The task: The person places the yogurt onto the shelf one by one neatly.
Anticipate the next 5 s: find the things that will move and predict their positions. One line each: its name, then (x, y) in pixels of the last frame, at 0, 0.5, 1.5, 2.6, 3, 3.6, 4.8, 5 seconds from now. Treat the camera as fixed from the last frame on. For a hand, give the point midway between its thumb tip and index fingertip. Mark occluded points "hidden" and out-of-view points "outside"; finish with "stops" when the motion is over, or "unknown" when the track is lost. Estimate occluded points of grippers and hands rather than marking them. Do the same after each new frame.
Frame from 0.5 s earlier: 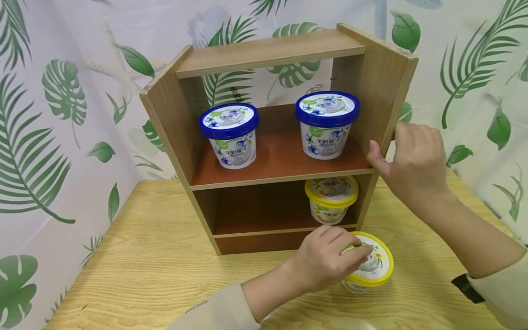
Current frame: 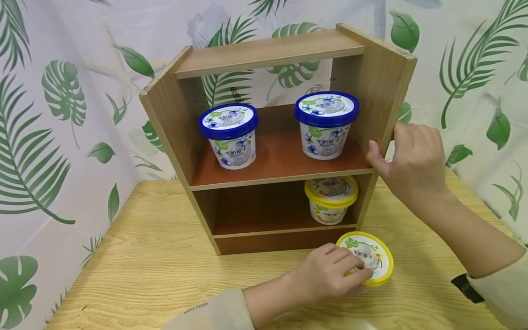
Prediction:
yogurt tub with yellow lid: (364, 262) (363, 262) (360, 267) (347, 271) (338, 271) (332, 272) (303, 265) (300, 266)
left hand: (370, 269) (366, 270) (361, 273) (347, 278) (338, 279) (335, 284) (310, 277) (305, 276)

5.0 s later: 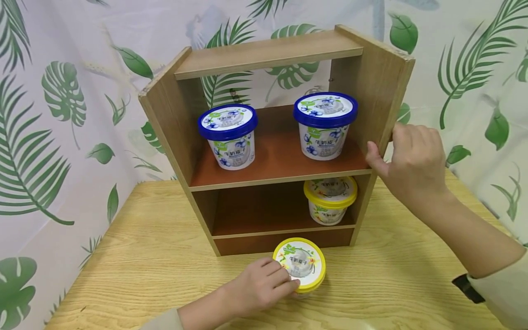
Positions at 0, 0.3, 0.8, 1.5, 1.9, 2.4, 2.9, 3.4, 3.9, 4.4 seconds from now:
yogurt tub with yellow lid: (299, 267) (291, 266) (283, 260) (266, 246) (249, 231) (233, 221) (229, 218) (231, 215) (231, 211) (232, 207)
left hand: (304, 277) (297, 273) (288, 268) (274, 258) (258, 244) (244, 232) (240, 227) (242, 220) (241, 214) (241, 207)

